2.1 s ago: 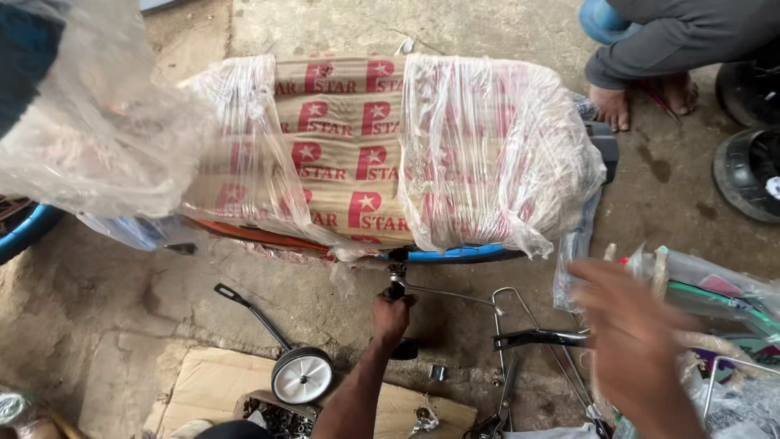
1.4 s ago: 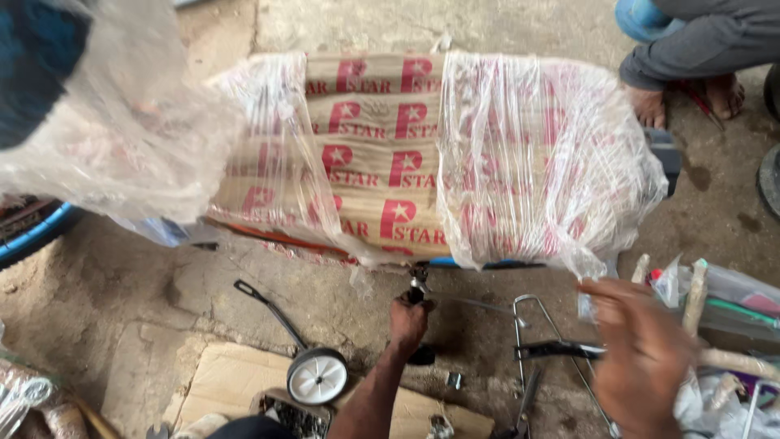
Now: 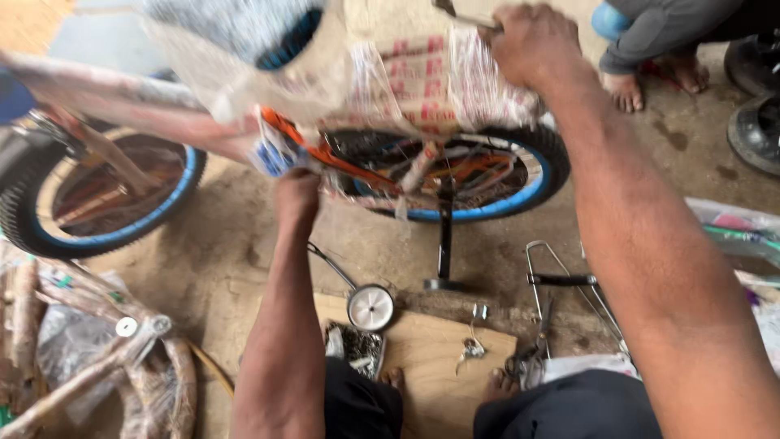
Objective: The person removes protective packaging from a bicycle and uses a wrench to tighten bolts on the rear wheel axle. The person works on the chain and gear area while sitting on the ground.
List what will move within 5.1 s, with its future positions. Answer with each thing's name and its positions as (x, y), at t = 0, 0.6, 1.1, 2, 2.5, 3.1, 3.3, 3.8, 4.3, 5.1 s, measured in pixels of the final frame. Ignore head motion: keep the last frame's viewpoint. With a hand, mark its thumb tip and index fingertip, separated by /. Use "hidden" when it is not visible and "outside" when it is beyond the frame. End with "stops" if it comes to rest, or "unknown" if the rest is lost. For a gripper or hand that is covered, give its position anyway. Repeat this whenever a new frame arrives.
child's orange bicycle in protective wrapping: (292, 134) (292, 167) (309, 140) (375, 137) (387, 106) (375, 175) (379, 182) (409, 186) (397, 231) (411, 180)
metal ring wrench: (478, 22) (503, 121) (524, 60) (621, 193) (552, 318) (544, 186) (540, 121) outside outside outside
left hand: (316, 177)/(317, 175) (225, 148)/(235, 143) (229, 154)/(237, 146) (182, 38)/(185, 28) outside (340, 29)/(329, 20) (365, 48)/(352, 54) (424, 43)/(409, 46) (384, 313)/(364, 259) (323, 259)/(305, 240)
right hand: (488, 36)/(499, 25) (504, 117)/(500, 103) (516, 65)/(520, 64) (607, 192)/(606, 191) (542, 297)/(547, 289) (435, 365)/(434, 359) (437, 294)/(436, 290) outside outside outside

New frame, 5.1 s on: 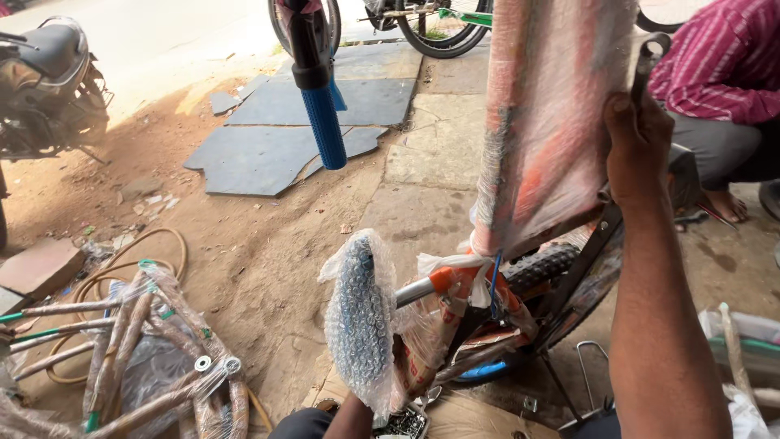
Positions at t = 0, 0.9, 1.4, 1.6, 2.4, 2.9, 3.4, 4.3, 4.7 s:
child's orange bicycle in protective wrapping: (481, 262) (491, 257) (490, 216) (484, 218) (527, 243) (498, 229) (467, 246) (490, 253) (462, 222)
metal ring wrench: (639, 91) hidden hidden hidden (659, 251) (655, 250) hidden hidden (358, 229)
left hand: (388, 329)/(375, 310) (394, 319)/(394, 311) (283, 274)/(280, 281) (270, 255)/(270, 272) (317, 214)/(307, 212) (304, 230)/(301, 226) unknown
right hand: (624, 98)/(616, 127) (624, 123)/(612, 137) (631, 129)/(618, 140) (633, 137)/(619, 145) (662, 215)/(640, 211) (649, 221)/(631, 215) (627, 225)/(611, 218) (360, 280)/(354, 275) (354, 236)/(357, 234)

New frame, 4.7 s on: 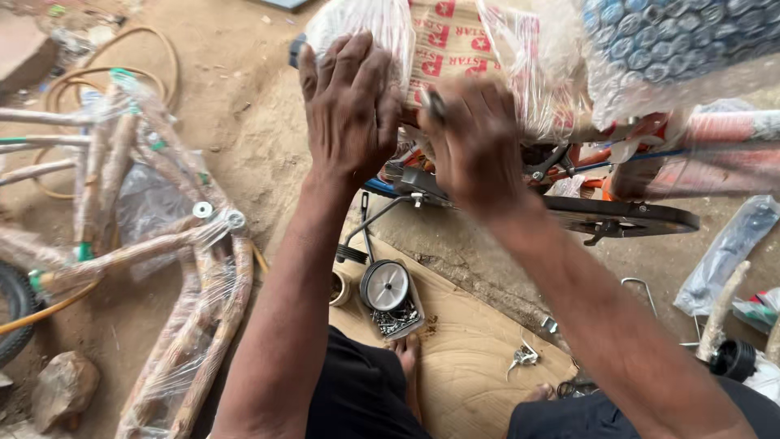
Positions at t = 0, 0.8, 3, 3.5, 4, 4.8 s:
child's orange bicycle in protective wrapping: (615, 140) (624, 159) hidden hidden hidden (605, 178)
metal ring wrench: (439, 112) (433, 243) hidden hidden hidden hidden
loose white training wheel with black bracket: (385, 285) (385, 285) (385, 285) (394, 303) (273, 346) hidden
plastic tub of nuts and bolts: (396, 312) (396, 312) (396, 312) (398, 332) hidden hidden
left hand: (384, 85)/(372, 52) (439, 69)/(414, 36) unknown
right hand: (430, 122)/(436, 119) (414, 234)/(424, 233) (384, 231)/(384, 214) (389, 296)/(399, 286) (353, 321)/(354, 322) (401, 217)/(387, 210)

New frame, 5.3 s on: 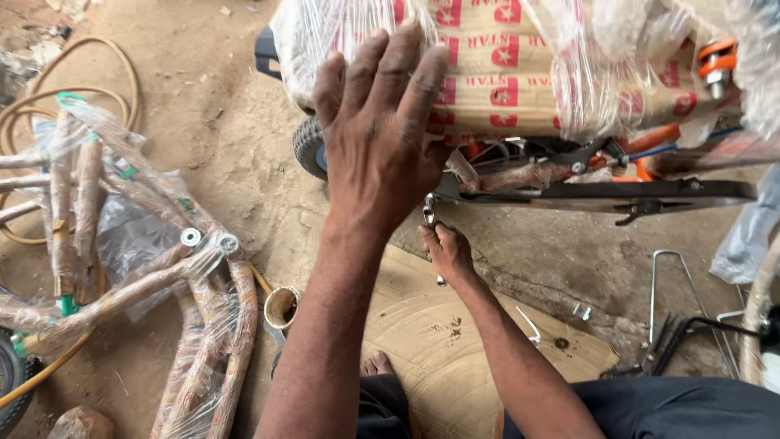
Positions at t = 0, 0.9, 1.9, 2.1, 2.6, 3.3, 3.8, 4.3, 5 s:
child's orange bicycle in protective wrapping: (658, 128) (663, 109) (632, 134) (621, 117) (639, 111) (651, 104) (652, 109) (651, 102) (651, 96)
metal ring wrench: (434, 238) (466, 295) (466, 295) (466, 295) (469, 296) (429, 254) (426, 241) (485, 223) (450, 289)
left hand: (462, 133)/(436, 45) (436, 115)/(395, 43) (455, 154)/(469, 166) (460, 145)/(464, 156) (466, 147)/(457, 150) (474, 146)/(460, 150) stops
right hand: (417, 225)/(421, 230) (424, 238)/(431, 237) (420, 202)/(418, 211) (417, 200)/(421, 216) (453, 298)/(437, 288) (410, 242)/(412, 231) (419, 203)/(410, 216) (428, 232)/(443, 235) (418, 198)/(414, 209)

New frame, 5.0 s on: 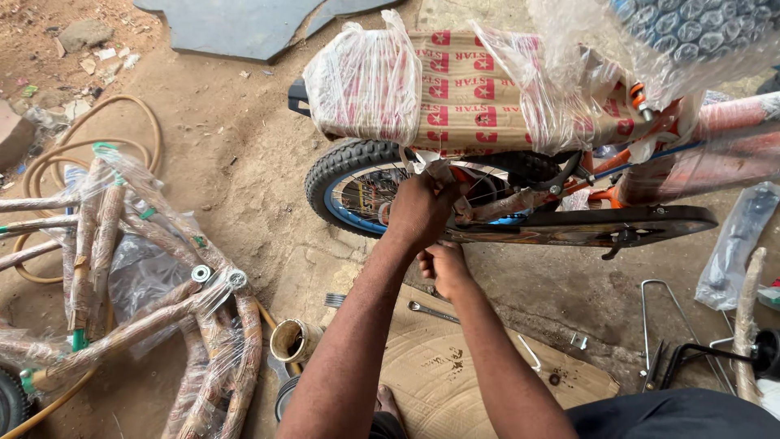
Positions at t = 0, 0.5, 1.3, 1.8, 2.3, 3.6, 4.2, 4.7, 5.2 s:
child's orange bicycle in protective wrapping: (609, 140) (612, 145) (604, 152) (612, 149) (616, 153) (614, 153) (613, 149) (620, 154) (614, 148)
metal ring wrench: (448, 317) (448, 317) (431, 314) (419, 277) (478, 257) (450, 258) (429, 265) (422, 269) (444, 303)
right hand: (416, 234)/(412, 243) (420, 231)/(414, 241) (421, 309)/(420, 305) (423, 245)/(411, 255) (443, 259)/(457, 262) (415, 247)/(423, 255) (417, 252)/(417, 263) (421, 243)/(416, 251) (417, 280)/(421, 289)

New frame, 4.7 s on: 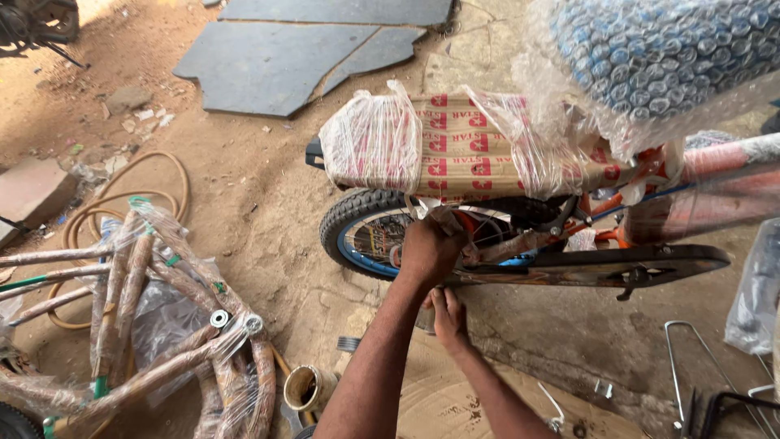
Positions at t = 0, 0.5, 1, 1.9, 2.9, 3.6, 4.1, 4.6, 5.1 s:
child's orange bicycle in protective wrapping: (615, 195) (609, 190) (610, 189) (609, 199) (610, 200) (609, 198) (612, 213) (611, 213) (609, 206)
metal ring wrench: (433, 311) (457, 346) (458, 378) (458, 378) (449, 310) (451, 305) (480, 310) (481, 306) (487, 314)
left hand: (465, 233)/(461, 229) (467, 235)/(459, 231) (467, 232)/(459, 226) (460, 237)/(456, 233) (468, 242)/(462, 234) (468, 239)/(458, 243) (474, 252)/(468, 233) (476, 251)/(470, 236) (476, 239)/(467, 231)
right hand: (431, 284)/(427, 292) (429, 322)/(434, 332) (426, 276)/(429, 279) (499, 331)/(503, 334) (440, 293)/(440, 294) (438, 281)/(443, 303) (458, 324)/(464, 307) (465, 313)/(478, 302) (455, 307)/(463, 302)

